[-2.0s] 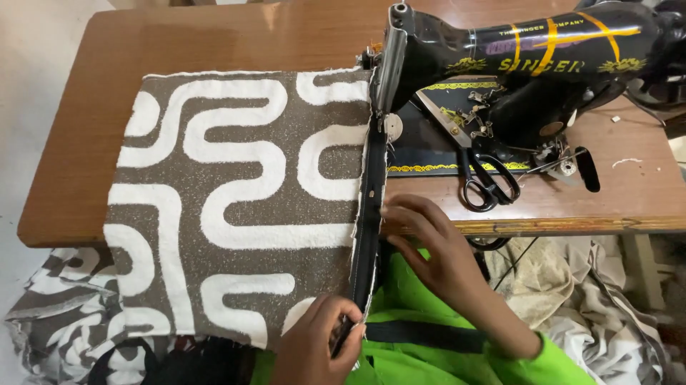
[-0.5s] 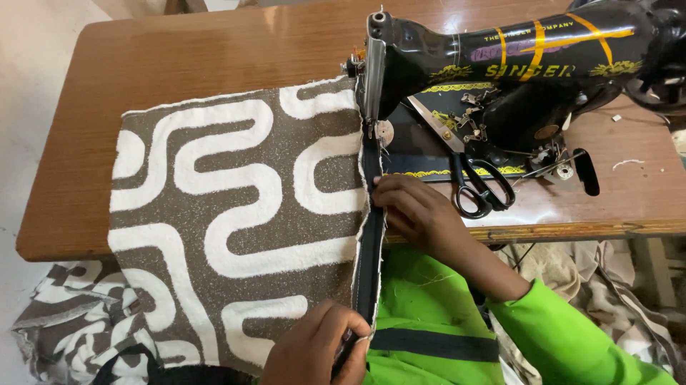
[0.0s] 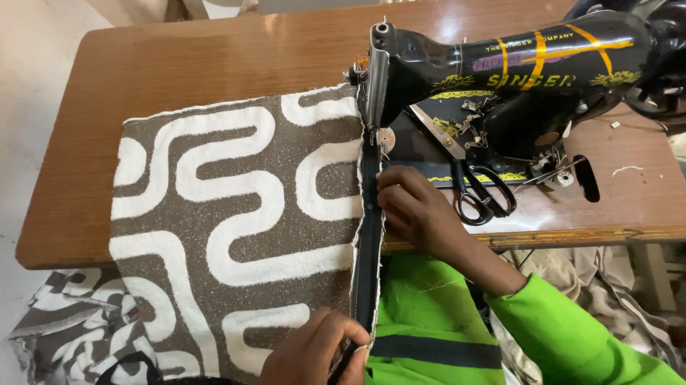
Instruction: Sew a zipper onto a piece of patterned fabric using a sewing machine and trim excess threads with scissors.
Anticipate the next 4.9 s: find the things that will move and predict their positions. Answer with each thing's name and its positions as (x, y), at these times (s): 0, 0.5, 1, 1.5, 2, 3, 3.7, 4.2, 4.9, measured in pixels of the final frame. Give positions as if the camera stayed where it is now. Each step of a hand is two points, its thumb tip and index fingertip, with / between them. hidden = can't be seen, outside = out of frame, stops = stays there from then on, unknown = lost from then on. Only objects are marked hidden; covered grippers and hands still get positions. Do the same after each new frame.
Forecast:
brown and white patterned fabric panel: (247, 235) (242, 232) (238, 234) (233, 238) (227, 240) (240, 244) (241, 233) (234, 218) (244, 204)
short black zipper: (368, 244) (358, 240) (354, 241) (346, 244) (335, 247) (374, 252) (386, 251) (378, 233) (381, 215)
left hand: (360, 354)/(362, 347) (354, 342)/(353, 336) (342, 345)/(345, 341) (336, 343)/(337, 339) (312, 340)/(315, 331) (359, 366)/(366, 361) (358, 227)/(371, 205) (350, 215)/(362, 197) (357, 182)/(365, 168)
right hand: (381, 202)/(384, 202) (369, 204)/(366, 199) (372, 207)/(373, 204) (367, 216)/(361, 207) (363, 213)/(359, 206) (382, 219)/(379, 215) (387, 249)/(383, 244) (381, 235)/(375, 233) (378, 192)/(370, 190)

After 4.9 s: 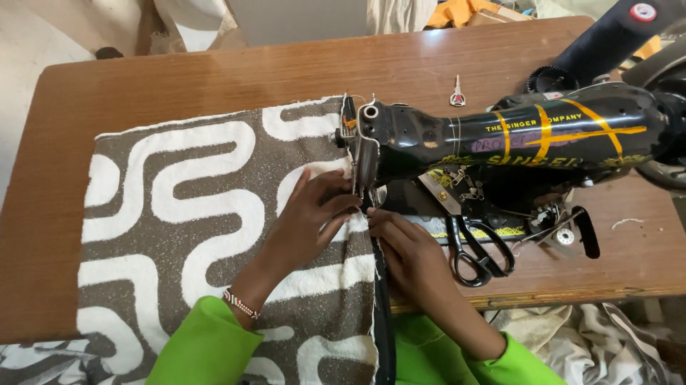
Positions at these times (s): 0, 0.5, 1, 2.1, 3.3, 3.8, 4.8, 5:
brown and white patterned fabric panel: (227, 251) (228, 247) (226, 238) (225, 231) (226, 211) (226, 207) (227, 175) (227, 176)
short black zipper: (378, 257) (376, 258) (370, 230) (368, 214) (371, 204) (367, 193) (368, 181) (367, 177)
left hand: (351, 216)/(360, 202) (346, 205)/(360, 202) (343, 236)/(359, 217) (342, 220)/(355, 196) (341, 297)/(366, 268) (384, 247)/(374, 217) (372, 224)/(372, 197) (378, 245)/(379, 227)
right hand: (375, 234)/(366, 233) (375, 226)/(368, 226) (376, 222)/(367, 209) (388, 255)/(373, 223) (381, 290)/(375, 282) (403, 298)/(389, 291) (389, 259)/(380, 255) (382, 260)/(380, 251)

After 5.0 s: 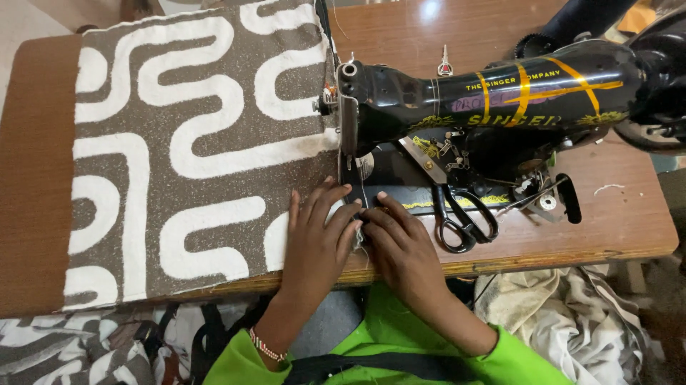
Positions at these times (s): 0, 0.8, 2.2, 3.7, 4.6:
brown and white patterned fabric panel: (204, 155) (195, 141) (182, 127) (189, 125) (184, 132)
short black zipper: (347, 155) (342, 127) (334, 112) (341, 115) (335, 117)
left hand: (359, 223)/(361, 205) (354, 223)/(357, 213) (344, 179)/(346, 175) (349, 175)/(355, 170) (344, 177)/(344, 169)
right hand: (364, 238)/(361, 229) (370, 216)/(365, 203) (570, 162)/(543, 181) (637, 133)/(597, 167) (536, 211)/(530, 214)

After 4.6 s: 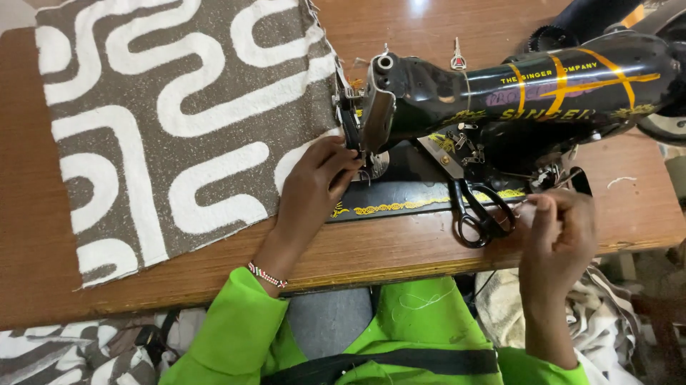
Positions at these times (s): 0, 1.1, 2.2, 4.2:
brown and white patterned fabric panel: (191, 123) (170, 125) (165, 174) outside
short black zipper: (345, 107) (321, 94) (318, 127) hidden
black-handled scissors: (459, 182) (437, 286) (371, 297) (472, 169)
left hand: (354, 168)/(355, 160) (340, 146)/(334, 131) (301, 232)/(293, 217) (362, 356)/(368, 322)
right hand: (547, 197)/(538, 201) (491, 329)/(437, 334) (378, 342)/(389, 342) outside

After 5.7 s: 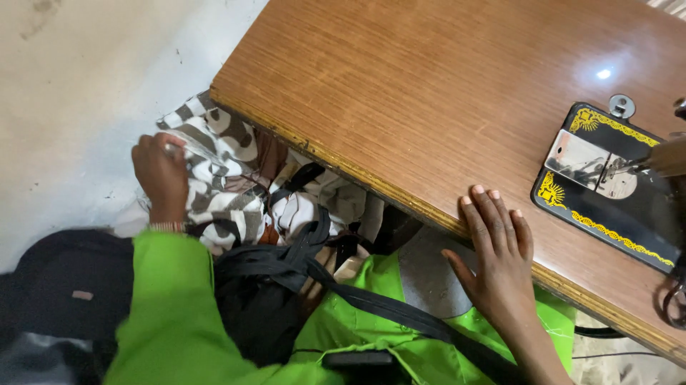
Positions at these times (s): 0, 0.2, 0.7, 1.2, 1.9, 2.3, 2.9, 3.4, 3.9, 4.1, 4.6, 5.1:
brown and white patterned fabric piece: (209, 160) (213, 168) (320, 298) (258, 296) (403, 153) (399, 163) (460, 174) (471, 183) (487, 201) (492, 203) (479, 167) (479, 167)
long black zipper tape: (402, 313) (402, 313) (402, 313) (402, 313) (402, 313) (402, 313) (402, 313) (402, 313) (402, 313) (417, 360) (540, 355) (476, 308)
left hand: (181, 151)/(177, 148) (190, 184)/(157, 148) (210, 291)/(220, 234) (123, 231)/(160, 206) (537, 175)/(545, 159) (533, 239)/(532, 227) (564, 226)/(562, 219) (570, 228)/(596, 219) (570, 217)/(602, 208) (571, 215)/(601, 207) outside (597, 366)/(589, 365)
right hand: (443, 249)/(463, 200) (420, 254)/(436, 200) (420, 325)/(390, 290) outside/(388, 367) (421, 303)/(442, 329) (406, 331)/(405, 343) outside (527, 379)/(511, 382) outside outside outside (581, 377)/(574, 378)

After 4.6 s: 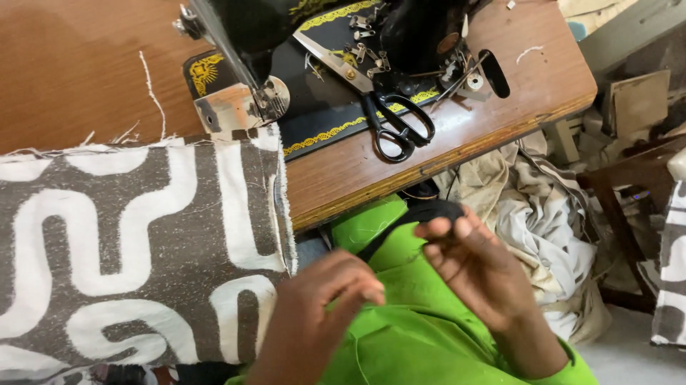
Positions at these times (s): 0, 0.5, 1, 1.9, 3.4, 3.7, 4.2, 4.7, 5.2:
black-handled scissors: (368, 93) (368, 93) (368, 93) (368, 93) (381, 293) (376, 227) (325, 80) stops
long black zipper tape: (413, 219) (339, 242) (327, 242) (289, 244) (296, 244) (289, 249) (290, 243) (286, 245) (302, 285)
small metal zipper slider: hidden hidden hidden hidden hidden hidden hidden (360, 93) (364, 279)
left hand: (372, 275)/(378, 285) (350, 267)/(357, 263) (331, 263)/(333, 251) (324, 260)/(315, 226) (326, 251)/(317, 232) (319, 258)/(314, 233) (314, 260)/(314, 249) (315, 260)/(316, 247) (346, 279)/(340, 257)
right hand: (455, 234)/(451, 232) (367, 271)/(370, 270) (345, 272)/(348, 266) (352, 159)/(350, 129) (387, 327)/(409, 329) (385, 268)/(384, 251) (349, 44)/(340, 40) (360, 101)/(354, 94) (368, 289)/(368, 286)

